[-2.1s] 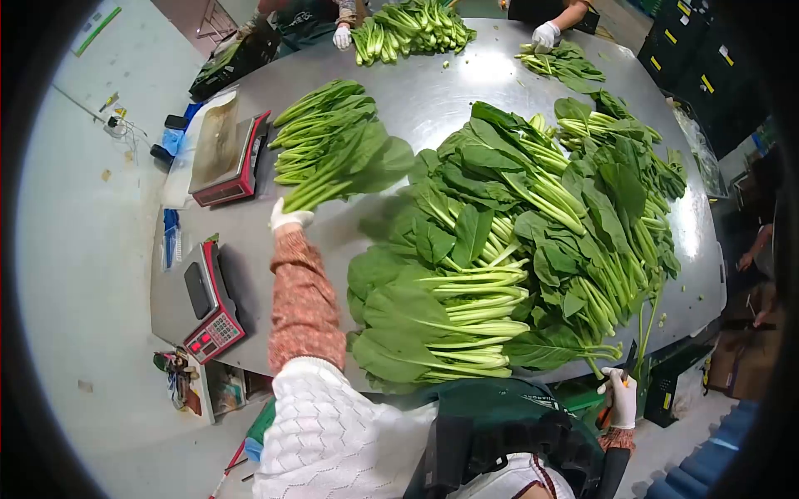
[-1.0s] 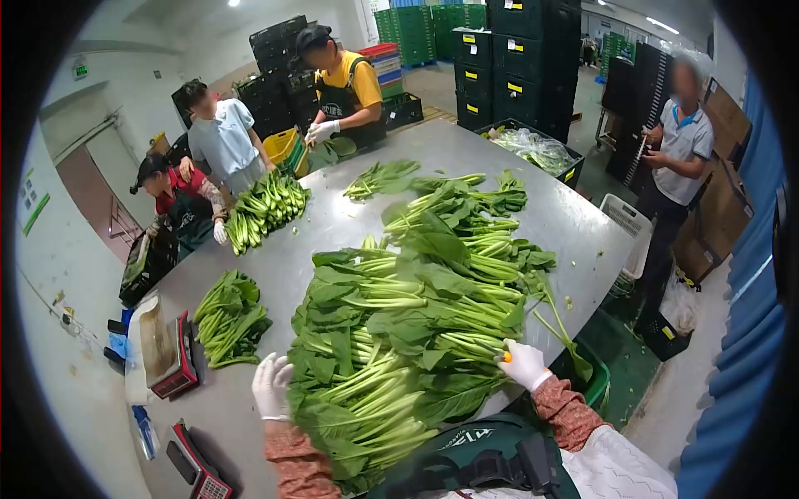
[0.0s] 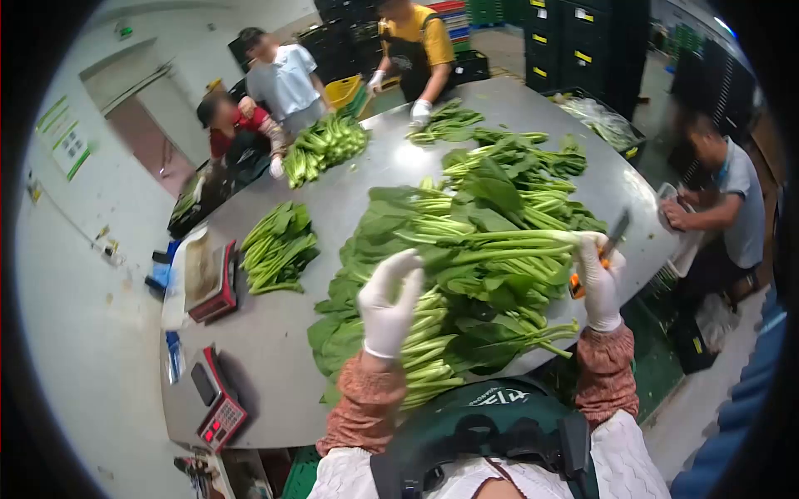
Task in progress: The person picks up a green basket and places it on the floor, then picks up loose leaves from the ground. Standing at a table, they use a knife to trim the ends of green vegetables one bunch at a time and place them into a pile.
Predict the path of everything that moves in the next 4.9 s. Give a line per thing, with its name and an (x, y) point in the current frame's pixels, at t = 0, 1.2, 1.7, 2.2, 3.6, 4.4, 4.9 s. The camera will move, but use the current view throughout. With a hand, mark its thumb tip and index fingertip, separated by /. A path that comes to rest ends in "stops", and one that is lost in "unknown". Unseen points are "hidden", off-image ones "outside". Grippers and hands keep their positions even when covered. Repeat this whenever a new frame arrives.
orange-handled knife: (604, 258) (591, 309) (529, 270) (486, 222) (618, 329) (563, 286) (463, 223)
bunch of leafy greens: (506, 247) (443, 314) (377, 294) (365, 307) (455, 291) (399, 292) (352, 293)
left hand: (422, 274)/(414, 252) (440, 264)/(451, 247) (417, 279)/(415, 272) (385, 291)/(383, 285) (470, 261)/(467, 244) (330, 254)/(340, 243) (302, 260)/(293, 246)
right hand: (579, 244)/(573, 246) (580, 294)/(572, 293) (523, 270)/(522, 265) (473, 223)/(475, 221) (609, 314)/(602, 314) (547, 278)/(543, 276) (463, 226)/(467, 220)

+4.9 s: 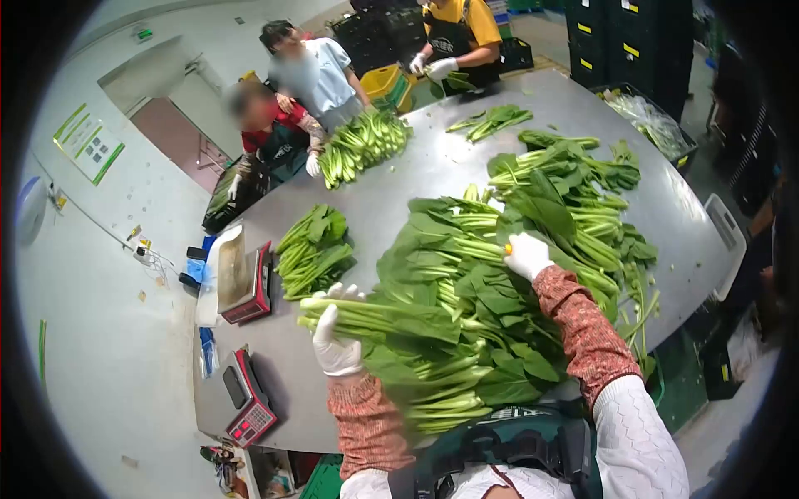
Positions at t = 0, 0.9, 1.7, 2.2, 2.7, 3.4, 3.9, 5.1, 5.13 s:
orange-handled knife: (508, 248) (540, 301) (559, 359) (587, 364) (575, 371) (685, 321) (653, 319) (639, 331) (642, 334)
bunch of leafy greens: (385, 327) (451, 309) (502, 346) (509, 362) (516, 376) (323, 280) (319, 316) (318, 258) (318, 258)
left hand: (329, 309)/(318, 291) (444, 340)/(435, 314) (518, 360)/(514, 338) (522, 385)/(533, 351) (519, 403)/(527, 364) (249, 306)/(250, 289) (259, 334)/(266, 319) (288, 307)/(297, 304) (286, 309)/(294, 305)
right hand: (508, 253)/(513, 245) (497, 313)/(503, 281) (559, 350)/(555, 332) (560, 372)/(551, 344) (539, 401)/(555, 374) (666, 316)/(672, 318) (640, 319)/(645, 321) (633, 336)/(638, 326) (636, 340)/(640, 329)

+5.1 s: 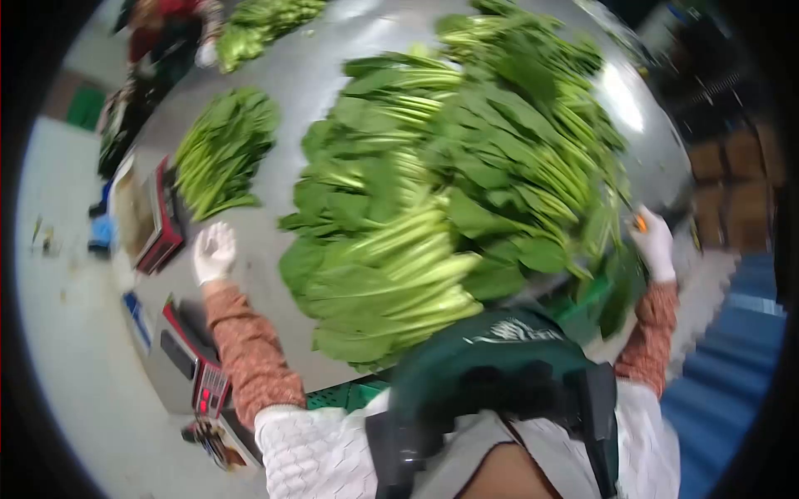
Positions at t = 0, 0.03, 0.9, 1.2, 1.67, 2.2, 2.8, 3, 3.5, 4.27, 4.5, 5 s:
orange-handled knife: (638, 221) (639, 224) (600, 223) (601, 216) (629, 214) (671, 229) (636, 271) (623, 240) (593, 219) (563, 173) (635, 204) (623, 211)
bunch of leafy greens: hidden hidden (522, 160) (522, 160) (556, 164) (578, 153) (566, 227) (510, 203) (506, 222) (417, 237) (398, 243) (421, 227)
loose green leaves with stalks: hidden hidden hidden hidden hidden hidden hidden hidden (534, 264) (492, 226) (540, 237) (590, 242)
left hand: (200, 231)/(210, 224) (198, 236)/(207, 226) (346, 240)/(351, 228) (344, 255)/(351, 244) (374, 245)/(381, 235) (517, 270)/(518, 248) (581, 275)/(596, 250) (564, 244)/(569, 220) (576, 252)/(577, 230) (506, 248)/(498, 219) (483, 265)/(461, 218) (508, 230)/(496, 196)
right hand: (632, 225)/(636, 215) (633, 229)/(637, 218) (595, 222)/(596, 215) (592, 213)/(590, 209) (619, 201)/(615, 206) (661, 215)/(651, 214) (615, 259)/(610, 241) (606, 231)/(611, 209) (581, 211)/(570, 199) (550, 175)/(556, 167) (621, 201)/(621, 193) (620, 208)/(618, 198)

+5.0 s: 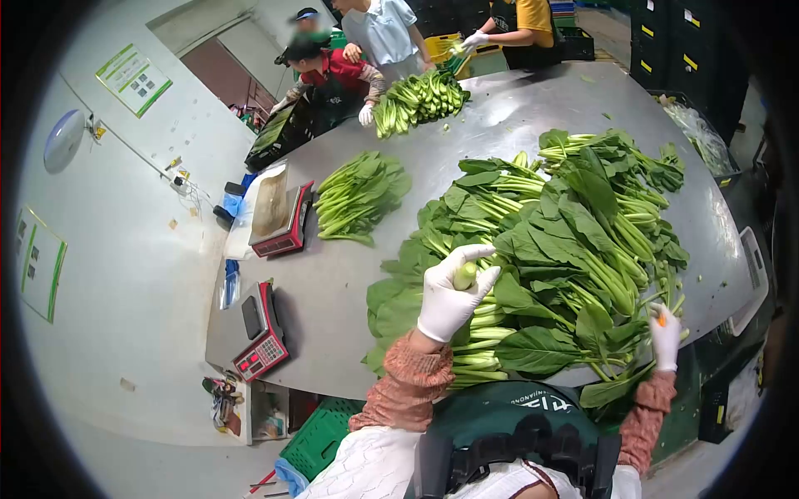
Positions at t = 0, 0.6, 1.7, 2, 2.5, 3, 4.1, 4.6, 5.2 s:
orange-handled knife: (660, 319) (661, 311) (643, 323) (617, 324) (673, 340) (660, 336) (642, 330) (645, 312) (622, 291)
bunch of leafy greens: (464, 278) (459, 284) (579, 301) (575, 289) (478, 245) (424, 218) (355, 195) (363, 200) (363, 200)
loose green leaves with stalks: (618, 343) (596, 317) stops
left hand: (495, 272)/(489, 248) (489, 274)/(483, 254) (586, 318)/(602, 287) (590, 306)/(601, 282) (396, 195)/(401, 175) (339, 233)/(353, 227) (303, 197)/(316, 205) (315, 269)/(324, 269) (342, 267)/(354, 262)
right hand: (657, 316)/(658, 307) (645, 304)/(650, 288) (618, 314)/(623, 287) (616, 324)/(625, 295) (668, 320)/(665, 311) (655, 319)/(651, 311) (633, 315)/(633, 311) (636, 299)/(637, 293) (613, 296)/(617, 288)

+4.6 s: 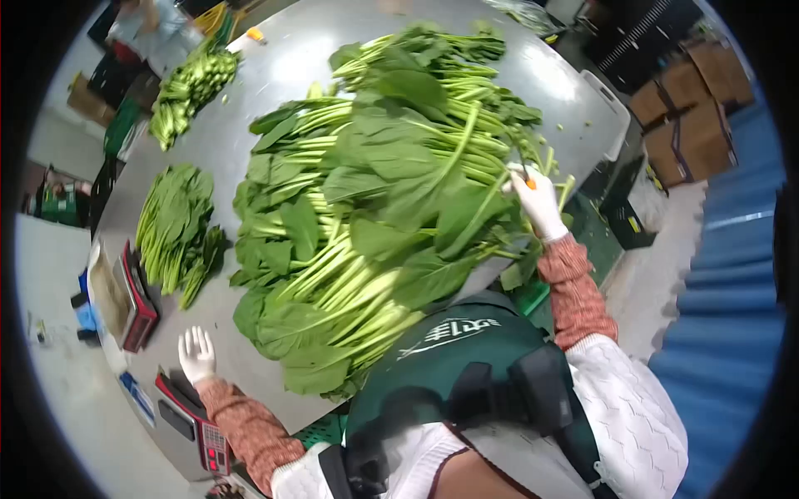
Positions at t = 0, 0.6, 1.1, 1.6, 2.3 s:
orange-handled knife: (529, 182) (491, 172) (523, 241) (566, 243) (592, 250)
loose green leaves with stalks: (474, 212) (469, 212) (513, 213) (559, 241) hidden
left hand: (179, 337)/(186, 328) (193, 324)/(200, 309) (213, 306)/(218, 294) (227, 311)/(230, 298) (234, 317)/(235, 311)
right hand: (514, 175)/(510, 168) (485, 181)/(483, 171) (512, 251)/(515, 198) (561, 242)/(562, 234) (590, 252)/(590, 248)

